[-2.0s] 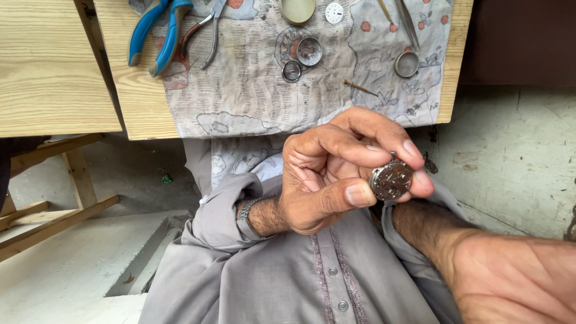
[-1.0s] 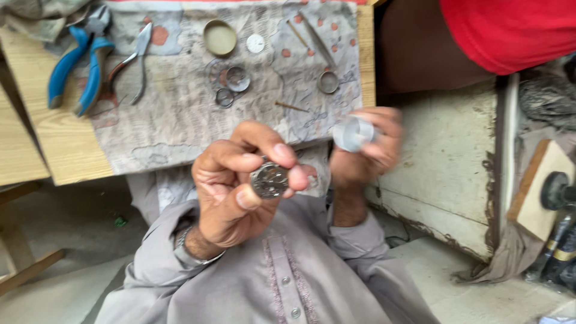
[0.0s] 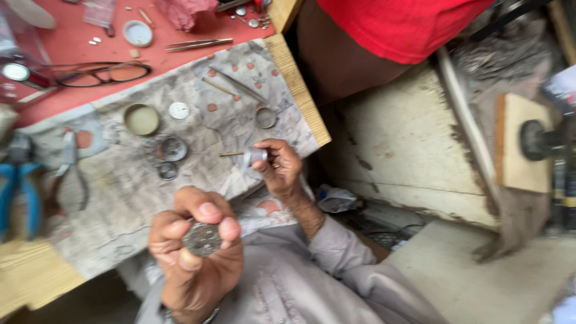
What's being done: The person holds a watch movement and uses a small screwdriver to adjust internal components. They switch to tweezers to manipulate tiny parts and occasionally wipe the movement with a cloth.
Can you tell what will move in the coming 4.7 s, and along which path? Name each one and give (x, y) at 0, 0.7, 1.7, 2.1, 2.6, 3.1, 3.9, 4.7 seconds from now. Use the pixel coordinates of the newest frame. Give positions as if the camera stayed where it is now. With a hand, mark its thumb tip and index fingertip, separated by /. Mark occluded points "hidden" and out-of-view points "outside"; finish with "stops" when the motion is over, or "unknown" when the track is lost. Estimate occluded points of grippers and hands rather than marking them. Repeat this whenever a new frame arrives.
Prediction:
round metal watch movement: (203, 238) (205, 239) (196, 265) (195, 274) (197, 281) (205, 274) (213, 263) (210, 260)
thin-tipped brass screwdriver: hidden hidden (300, 315) (342, 307) (262, 162) (317, 207) (410, 273) (399, 267)
left hand: (189, 257)/(187, 232) (189, 253)/(187, 236) (185, 277)/(177, 252) (186, 287)/(177, 260) (191, 298)/(185, 271) (196, 284)/(197, 258) (207, 275)/(207, 251) (204, 271)/(207, 241)
right hand: (256, 165)/(260, 143) (260, 161)/(266, 144) (250, 310)/(267, 315) (291, 260)/(299, 255) (260, 174)/(261, 144) (318, 242)/(288, 205) (383, 252)/(376, 267) (377, 244)/(364, 248)

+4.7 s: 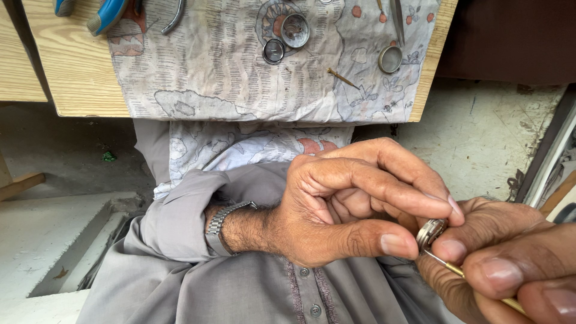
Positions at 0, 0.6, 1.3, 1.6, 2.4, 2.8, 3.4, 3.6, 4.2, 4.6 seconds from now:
round metal watch movement: (431, 232) (424, 229) (426, 235) (430, 236) (423, 236) (417, 237) (410, 224) (411, 222) (427, 239) (425, 238)
thin-tipped brass screwdriver: (477, 281) (478, 277) (491, 282) (490, 285) (487, 282) (477, 276) (446, 268) (453, 265) (486, 290) (483, 287)
left hand: (404, 236)/(433, 207) (399, 239)/(403, 213) (397, 242)/(401, 216) (400, 245)/(402, 218) (398, 246)/(400, 220) (394, 246)/(390, 220) (387, 238)/(387, 215) (389, 236)/(390, 211) (398, 250)/(400, 222) (397, 247)/(397, 223)
right hand: (458, 249)/(442, 246) (448, 237)/(440, 247) (451, 240)/(447, 253) (453, 243)/(455, 263) (466, 253)/(454, 273) (486, 257)/(475, 279) (451, 286)/(469, 256) (460, 278)/(490, 262) (500, 278)/(448, 254) (501, 280)/(457, 256)

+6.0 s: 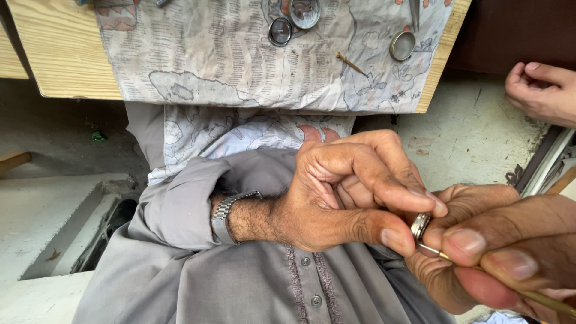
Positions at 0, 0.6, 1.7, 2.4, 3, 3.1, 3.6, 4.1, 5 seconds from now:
round metal watch movement: (420, 225) (428, 233) (377, 177) (445, 247) (442, 242) (442, 241) (442, 237) (442, 240) (424, 222)
thin-tipped brass screwdriver: (486, 272) (484, 283) (387, 45) (373, 44) stops
thicker-tipped brass screwdriver: (352, 65) (352, 65) (352, 65) (415, 179) (475, 287) (473, 288) (477, 283) (480, 287) (484, 268)
left hand: (396, 235)/(405, 211) (404, 242)/(406, 219) (331, 180)/(377, 147) (413, 248)/(434, 229) (416, 243)/(425, 222) (410, 244)/(426, 217) (411, 239)/(421, 221) (411, 244)/(425, 223) (400, 232)/(411, 211)
right hand: (482, 268)/(483, 238) (466, 273)/(490, 256) (372, 48)/(381, 43) (449, 195)/(447, 186) (449, 260)/(444, 277) (437, 255)/(431, 269) (456, 255)/(459, 277) (413, 253)/(415, 274) (481, 265)/(443, 265)

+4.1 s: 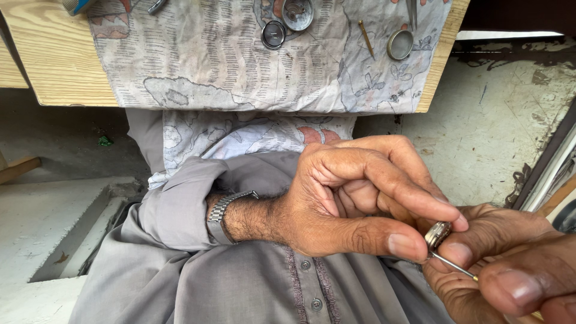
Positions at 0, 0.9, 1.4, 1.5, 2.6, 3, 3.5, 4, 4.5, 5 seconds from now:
round metal watch movement: (436, 236) (418, 217) (417, 215) (418, 216) (438, 237) (437, 235) (437, 237) (441, 234) (438, 231) (433, 232)
thicker-tipped brass screwdriver: (484, 283) (486, 265) (480, 270) (481, 272) (490, 291) (492, 285) (494, 288) (494, 288) (490, 286) (530, 258)
left hand: (406, 240)/(419, 218) (394, 228)/(405, 206) (394, 226)/(396, 207) (397, 228)/(400, 207) (405, 241)/(408, 217) (405, 240)/(410, 214) (408, 241)/(415, 217) (409, 241)/(414, 215) (407, 238)/(415, 214) (404, 233)/(420, 213)
right hand: (414, 250)/(417, 272) (483, 262)/(443, 262) (489, 274)/(449, 259) (489, 274)/(449, 259) (457, 255)/(444, 265) (448, 254)/(455, 284) (447, 246)/(433, 261) (450, 257)/(469, 292) (451, 257)/(470, 281) (470, 271)/(532, 220)

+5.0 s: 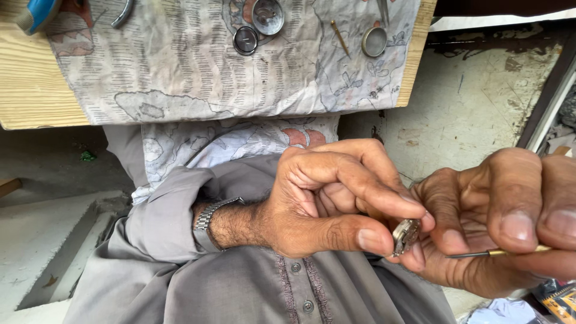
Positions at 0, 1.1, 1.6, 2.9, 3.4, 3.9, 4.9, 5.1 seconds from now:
round metal watch movement: (406, 236) (410, 235) (413, 249) (419, 248) (421, 242) (417, 242) (408, 246) (407, 233)
thicker-tipped brass screwdriver: (506, 251) (467, 284) (512, 296) (477, 298) (471, 288) (475, 286) (451, 278) (454, 270)
left hand: (379, 238)/(393, 217) (383, 241)/(383, 218) (381, 248)/(411, 221) (392, 252)/(397, 225) (389, 254)/(401, 219) (387, 254)/(405, 222) (385, 256)/(396, 227) (379, 244)/(393, 219)
right hand: (450, 267)/(504, 215) (426, 257)/(423, 279) (461, 258)/(431, 265) (454, 270)/(467, 302) (470, 260)/(437, 269) (469, 253)/(441, 258) (444, 254)/(414, 266) (454, 249)/(418, 254)

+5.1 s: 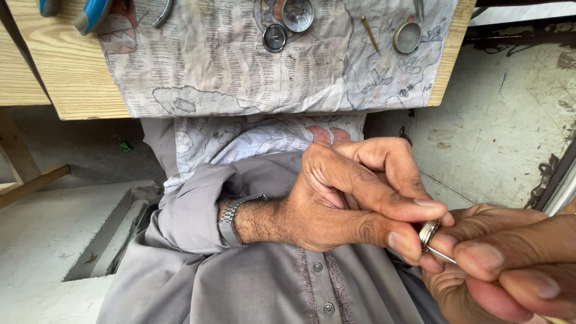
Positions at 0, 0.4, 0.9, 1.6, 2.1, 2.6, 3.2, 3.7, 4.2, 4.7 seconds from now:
round metal watch movement: (428, 234) (421, 230) (440, 258) (367, 226) (372, 232) (393, 241) (380, 251) (415, 247) (352, 238) (385, 246)
thin-tipped brass screwdriver: (370, 34) (370, 34) (370, 34) (370, 34) (370, 34) (370, 34) hidden hidden (383, 23) (389, 29)
thicker-tipped brass screwdriver: (481, 277) (483, 282) (498, 308) hidden hidden (401, 1) stops
left hand: (397, 244)/(412, 219) (393, 242)/(410, 215) (408, 260)/(428, 230) (327, 241)/(372, 194) (322, 239)/(371, 199) (344, 243)/(397, 211) (333, 250)/(389, 224) (373, 244)/(422, 216) (293, 244)/(360, 210) (335, 250)/(391, 216)
right hand: (484, 255)/(442, 258) (469, 269)/(454, 254) (469, 244)/(473, 234) (432, 66)/(442, 63) (396, 6)/outside (398, 160)/(414, 147) (369, 53)/(382, 28) (370, 45)/(376, 19) (393, 42)/(401, 30) (392, 40)/(400, 23)

